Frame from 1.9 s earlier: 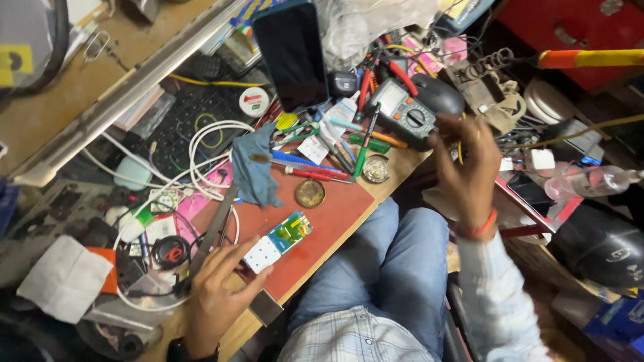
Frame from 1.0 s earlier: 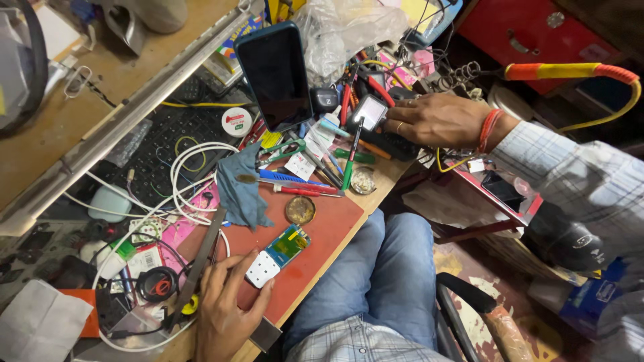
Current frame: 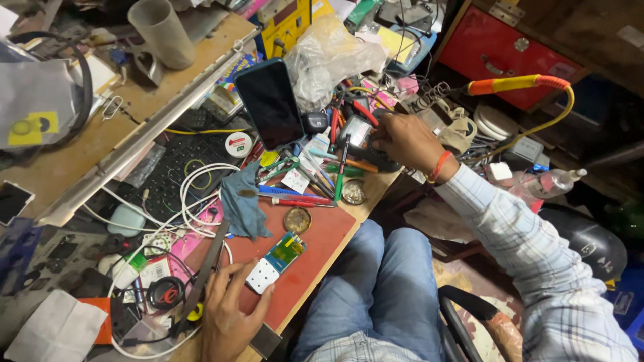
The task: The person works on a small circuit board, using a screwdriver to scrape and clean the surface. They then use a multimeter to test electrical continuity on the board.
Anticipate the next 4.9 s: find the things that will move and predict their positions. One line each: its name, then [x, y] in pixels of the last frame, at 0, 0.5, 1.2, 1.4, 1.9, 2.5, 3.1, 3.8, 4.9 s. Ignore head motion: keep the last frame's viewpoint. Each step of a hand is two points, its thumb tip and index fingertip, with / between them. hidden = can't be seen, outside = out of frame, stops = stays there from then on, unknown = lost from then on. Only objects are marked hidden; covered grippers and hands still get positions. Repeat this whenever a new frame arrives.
red multimeter probe: hidden hidden hidden hidden hidden hidden [295, 299] [276, 273] [280, 291]
black multimeter probe: hidden hidden hidden hidden hidden hidden [305, 285] hidden [333, 290]
left hand: [269, 287]/[254, 260] [269, 287]/[254, 260] [271, 285]/[253, 258] [274, 289]/[253, 259] [245, 304]/[249, 282] [236, 291]/[244, 267] [296, 327]/[298, 303] [262, 301]/[258, 279] [279, 301]/[284, 283]
right hand: [371, 144]/[377, 131] [379, 137]/[376, 127] [390, 155]/[389, 146] [411, 178]/[417, 168] [397, 209]/[404, 199] [487, 276]/[491, 253] [303, 285]/[314, 233] [416, 284]/[405, 265] [325, 296]/[328, 282]

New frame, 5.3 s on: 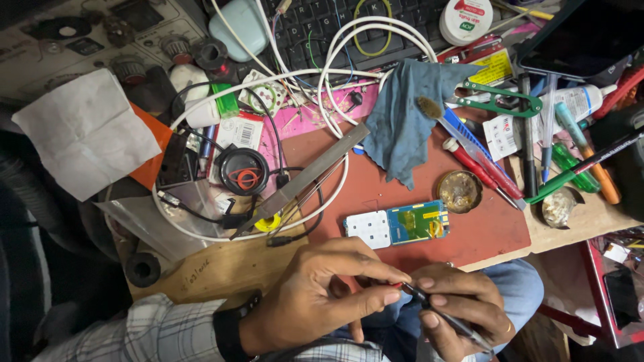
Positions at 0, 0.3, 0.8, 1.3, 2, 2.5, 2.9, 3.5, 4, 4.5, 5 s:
red multimeter probe: [382, 284] [378, 303] [370, 332] [363, 361] [387, 356] [343, 251] [348, 252] [347, 255] [350, 263] stops
black multimeter probe: [445, 316] [452, 320] [359, 299] [454, 293] [463, 334] [500, 264] [497, 262] [451, 295] [453, 292] [442, 289] [448, 288]
left hand: [390, 300]/[409, 282] [384, 348]/[384, 350] [367, 243]/[346, 236] [373, 314]/[382, 313] [377, 330]/[405, 325] [356, 245]/[368, 232] [366, 251]/[375, 237] [371, 251]/[370, 240] [373, 265]/[371, 252] [370, 266]/[372, 253] [362, 267]/[373, 252]
right hand: [429, 311]/[445, 297] [438, 326]/[407, 308] [347, 329]/[328, 305] [423, 303]/[404, 285] outside/[426, 354] [435, 245]/[471, 227] [446, 253]/[476, 229] [414, 271]/[432, 254] [412, 262]/[429, 248] [410, 261]/[427, 248] [402, 267]/[409, 262]

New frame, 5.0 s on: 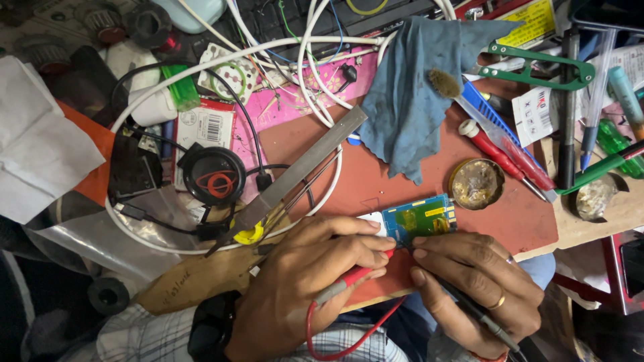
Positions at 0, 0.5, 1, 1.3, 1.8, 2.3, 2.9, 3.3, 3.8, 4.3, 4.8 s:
black multimeter probe: [463, 301] [464, 301] [469, 303] [468, 303] [469, 301] [469, 300] [468, 300] [477, 296] [465, 304] [461, 301] [458, 298]
right hand: [409, 273]/[416, 270] [408, 279]/[418, 269] [410, 278]/[420, 268] [409, 278]/[419, 267] [410, 277]/[422, 265] [415, 276]/[427, 260] [410, 276]/[420, 264] [427, 263]/[455, 250] [416, 272]/[434, 253] [416, 270]/[430, 252] [416, 269]/[429, 250]

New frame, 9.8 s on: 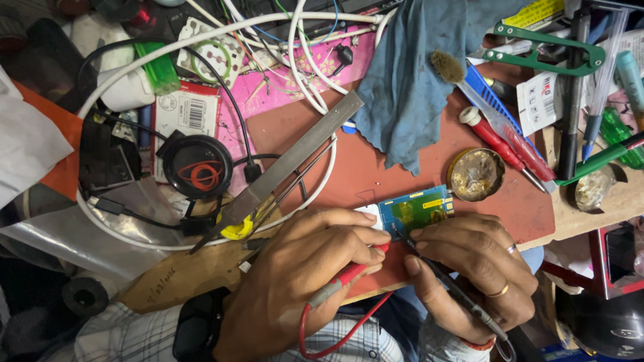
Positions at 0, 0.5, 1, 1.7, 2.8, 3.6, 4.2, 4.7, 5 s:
black multimeter probe: [453, 288] [452, 288] [453, 288] [450, 287] [449, 285] [448, 285] [448, 284] [476, 267] [488, 254]
right hand: [410, 255]/[429, 241] [408, 257]/[428, 242] [409, 255]/[429, 240] [408, 252]/[429, 241] [408, 249]/[428, 239] [408, 248]/[429, 238] [407, 245]/[428, 234] [442, 244]/[475, 232] [445, 235]/[467, 234]

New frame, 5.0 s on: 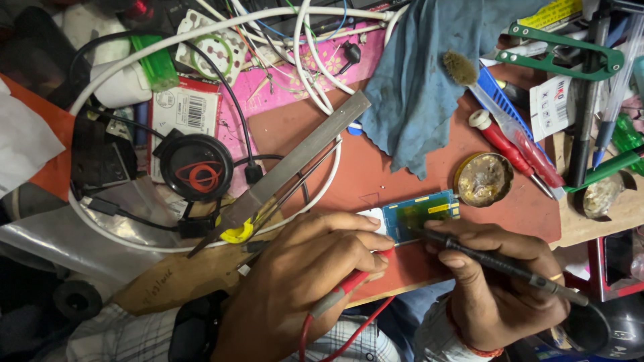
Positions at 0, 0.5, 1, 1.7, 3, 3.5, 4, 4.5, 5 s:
right hand: [449, 241]/[472, 239] [440, 243]/[463, 240] [434, 241]/[459, 236] [436, 243]/[460, 238] [433, 245]/[457, 241] stops

